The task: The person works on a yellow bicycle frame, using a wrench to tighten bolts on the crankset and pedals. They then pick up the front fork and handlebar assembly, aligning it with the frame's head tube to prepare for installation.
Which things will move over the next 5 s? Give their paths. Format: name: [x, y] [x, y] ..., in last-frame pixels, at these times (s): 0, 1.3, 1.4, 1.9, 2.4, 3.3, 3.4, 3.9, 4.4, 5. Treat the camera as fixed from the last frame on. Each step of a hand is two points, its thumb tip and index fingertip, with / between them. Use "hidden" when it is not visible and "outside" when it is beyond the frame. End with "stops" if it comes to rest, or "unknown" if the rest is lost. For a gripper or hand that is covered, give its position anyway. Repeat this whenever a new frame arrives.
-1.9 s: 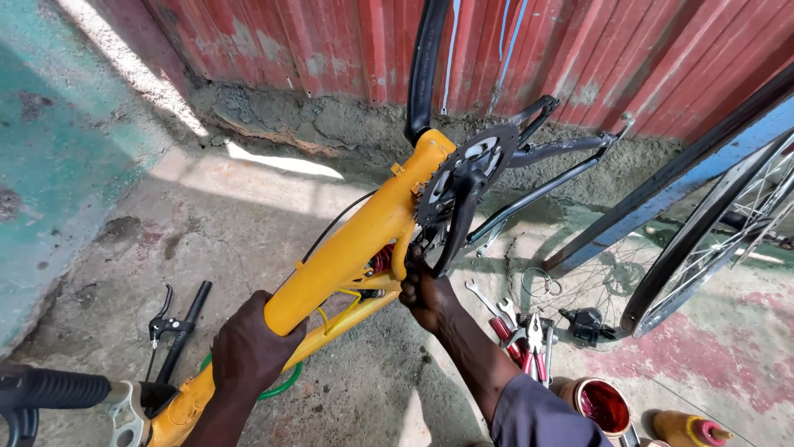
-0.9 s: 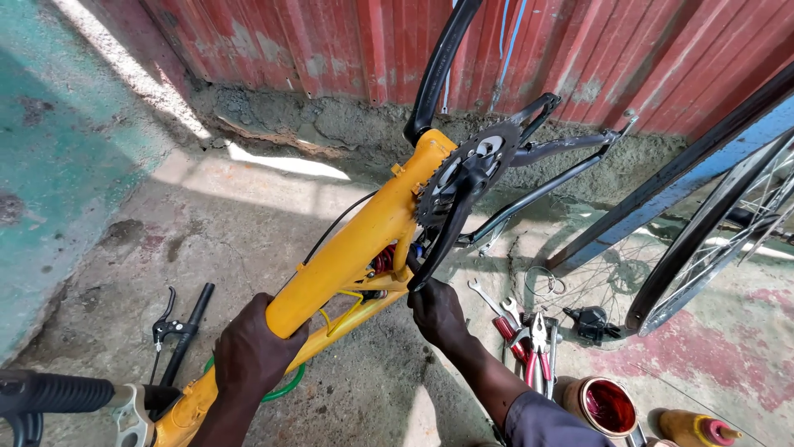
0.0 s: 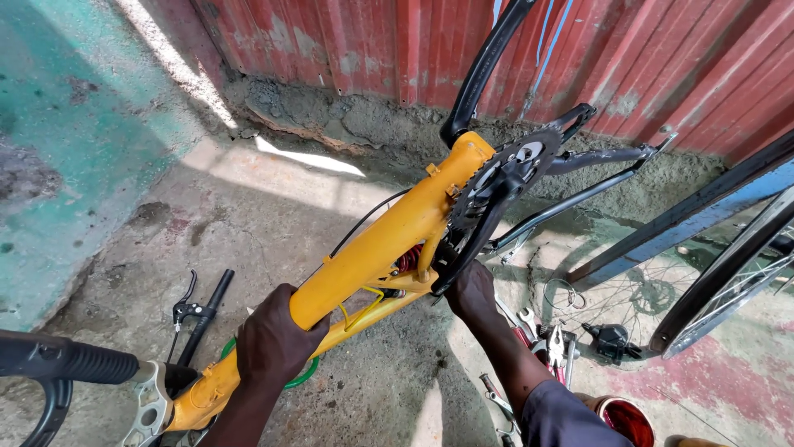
yellow bicycle frame: [375, 252] [356, 263] [356, 264] [358, 265] [358, 269] [339, 266] [337, 266] [349, 264] [339, 266] [339, 266]
left hand: [329, 318]/[296, 301] [320, 310]/[290, 298] [320, 310]/[290, 299] [296, 302]/[292, 297] [267, 285]/[284, 302] [325, 314]/[270, 322] [326, 311]/[271, 328] [324, 312]/[277, 328] [323, 312]/[278, 321] [325, 313]/[283, 310]
right hand: [449, 266]/[444, 267] [368, 314]/[364, 313] [366, 315]/[366, 316] [365, 312]/[367, 322] stops

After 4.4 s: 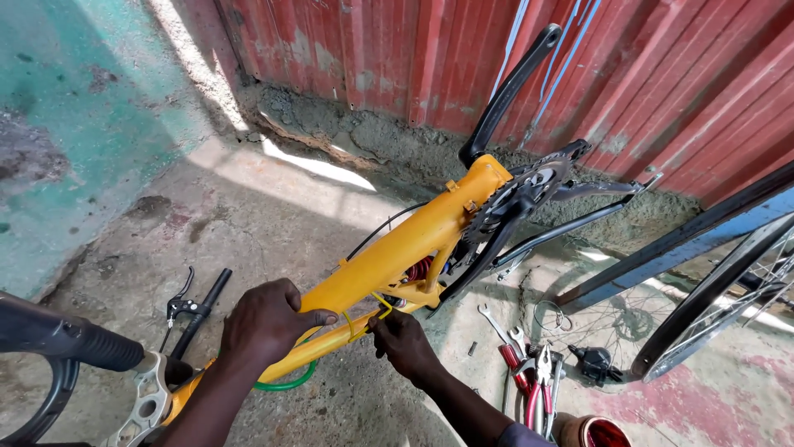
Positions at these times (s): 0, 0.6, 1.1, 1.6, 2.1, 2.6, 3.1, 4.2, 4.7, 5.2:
yellow bicycle frame: [382, 263] [380, 264] [383, 265] [378, 262] [336, 295] hidden hidden hidden hidden hidden
dark grey front fork with handlebar: [72, 360] [72, 360] [72, 360] [72, 360] [72, 360] [72, 360] [72, 360] [77, 410] [112, 381] [140, 356]
left hand: [335, 313]/[292, 319] [336, 315]/[295, 309] [336, 315]/[294, 313] [336, 316]/[300, 269] [341, 310]/[295, 305] [287, 313]/[242, 262] unknown
right hand: [369, 317]/[372, 332] [370, 317]/[373, 332] [371, 318]/[372, 333] [375, 325]/[378, 342] [381, 376]/[392, 386] [404, 426]/[384, 415] [297, 433]/[302, 422] outside outside outside

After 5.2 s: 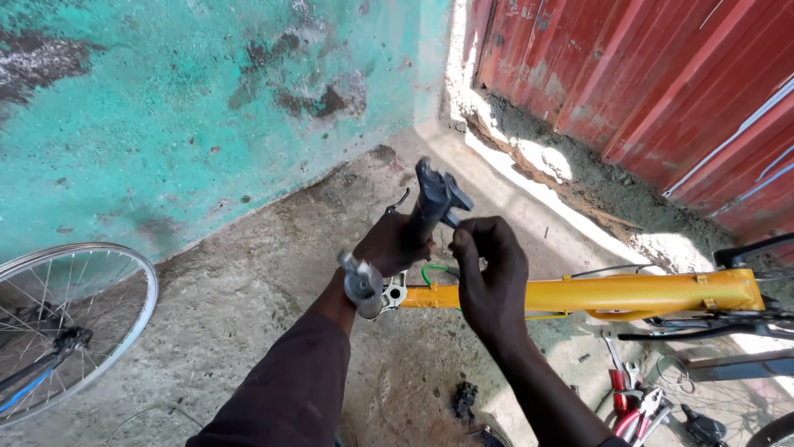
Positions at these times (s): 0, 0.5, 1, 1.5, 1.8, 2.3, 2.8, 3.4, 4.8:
yellow bicycle frame: [583, 296] [574, 273] [577, 276] [569, 257] [556, 254] [565, 274] [545, 262] [542, 250] [495, 216]
dark grey front fork with handlebar: [397, 242] [389, 212] [361, 204] [344, 185] [359, 217] [390, 240] [398, 236] [392, 224] [393, 232]
left hand: [427, 253]/[419, 252] [417, 196]/[410, 198] [407, 184]/[398, 186] [372, 184]/[371, 189] [369, 185]/[350, 195] [373, 220]/[360, 222] [389, 196]/[383, 219] [373, 188]/[368, 201] [374, 191]/[370, 209]
right hand: [452, 237]/[450, 234] [390, 259]/[394, 221] [409, 289]/[419, 244] [442, 280]/[456, 247] [440, 257]/[461, 220] [419, 242]/[427, 235] [428, 222]/[431, 230] [431, 237]/[438, 221] [400, 160]/[409, 161]

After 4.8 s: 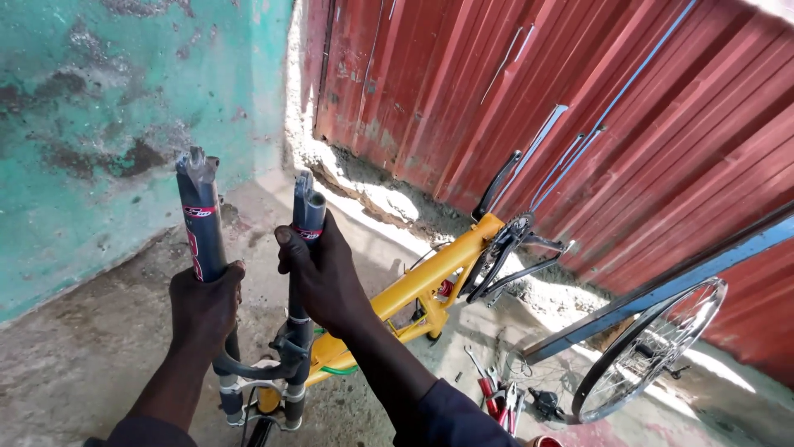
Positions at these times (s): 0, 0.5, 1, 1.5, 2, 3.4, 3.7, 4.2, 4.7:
yellow bicycle frame: [416, 286] [421, 295] [440, 296] [426, 287] [413, 291] [490, 325] [553, 332] [464, 429] [486, 393]
dark grey front fork with handlebar: [258, 304] [267, 310] [274, 320] [271, 302] [265, 300] [397, 305] [454, 313] [524, 314] [537, 297]
left hand: [240, 267]/[239, 291] [251, 280]/[237, 298] [263, 288]/[252, 303] [229, 273]/[236, 274] [225, 288]/[230, 281] [355, 294]/[333, 283] [416, 308]/[384, 287] [478, 318]/[457, 269] [498, 297]/[471, 238]
right hand: [283, 233]/[290, 231] [293, 259]/[298, 251] [306, 287]/[307, 272] [319, 295]/[319, 256] [305, 300]/[311, 278] [433, 331]/[429, 292] [522, 339]/[486, 333] [602, 324]/[546, 326] [622, 297]/[559, 305]

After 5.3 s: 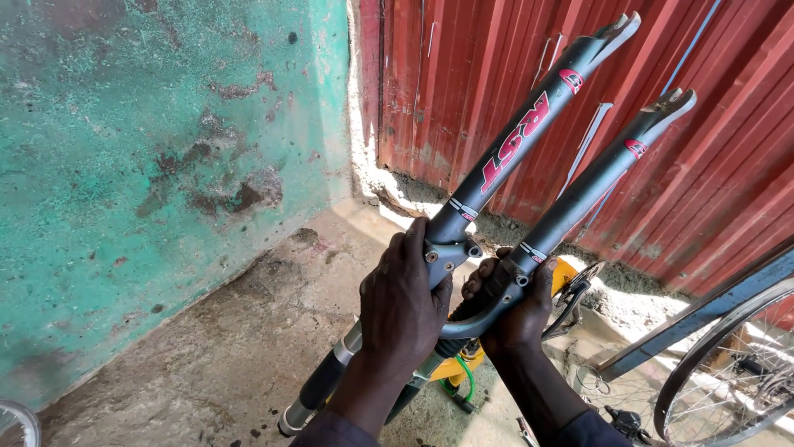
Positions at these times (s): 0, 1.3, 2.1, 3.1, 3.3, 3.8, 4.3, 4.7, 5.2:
yellow bicycle frame: [465, 354] [520, 289] [513, 281] [511, 280] [514, 282] [452, 327] [455, 320] [471, 305] [465, 306]
dark grey front fork with handlebar: [484, 261] [438, 249] [431, 247] [427, 248] [432, 249] [434, 254] [424, 255] [380, 270] [382, 268]
left hand: [449, 274]/[421, 217] [407, 240]/[389, 215] [404, 232]/[386, 219] [416, 241]/[381, 212] [408, 242]/[383, 213] [386, 241]/[383, 214] [372, 274]/[363, 252] [340, 283]/[336, 276] [363, 272]/[341, 257]
right hand: [551, 260]/[501, 258] [517, 246]/[454, 240] [507, 244]/[448, 238] [508, 240]/[450, 236] [509, 241]/[453, 238] [515, 241]/[456, 249] [519, 235]/[473, 231] [445, 293]/[453, 323] [448, 290]/[449, 307]

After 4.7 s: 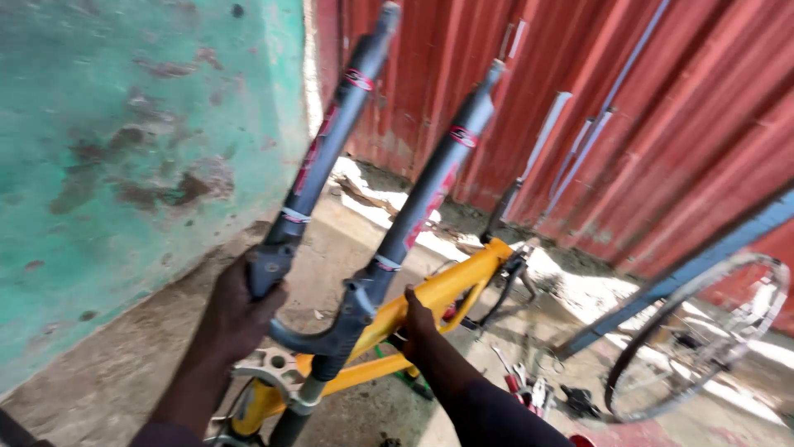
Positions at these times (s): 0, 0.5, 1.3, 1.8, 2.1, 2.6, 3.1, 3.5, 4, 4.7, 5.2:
yellow bicycle frame: [428, 298] [423, 299] [437, 304] [406, 311] [399, 313] [386, 315] [374, 316] [367, 318] [355, 328] [362, 316] [382, 314]
dark grey front fork with handlebar: [329, 267] [329, 264] [305, 272] [236, 292] [221, 289] [186, 302] [170, 310] [142, 305] [133, 290] [151, 297] [166, 301]
left hand: [284, 283]/[280, 275] [309, 270]/[286, 253] [289, 262]/[277, 247] [235, 282]/[214, 256] [210, 276]/[194, 275] [142, 287]/[144, 307] [97, 313]/[134, 311] [42, 286]/[115, 287] [137, 268]/[141, 291] [128, 258]/[125, 277] [289, 261]/[283, 234]
right hand: [403, 285]/[412, 315] [406, 282]/[408, 299] [416, 288]/[412, 303] [390, 287]/[391, 310] [378, 288]/[386, 317] [369, 301]/[377, 317] [357, 302]/[365, 321] [351, 313]/[366, 329] [379, 306]/[380, 308] [404, 310]/[412, 304] [492, 273]/[497, 274]

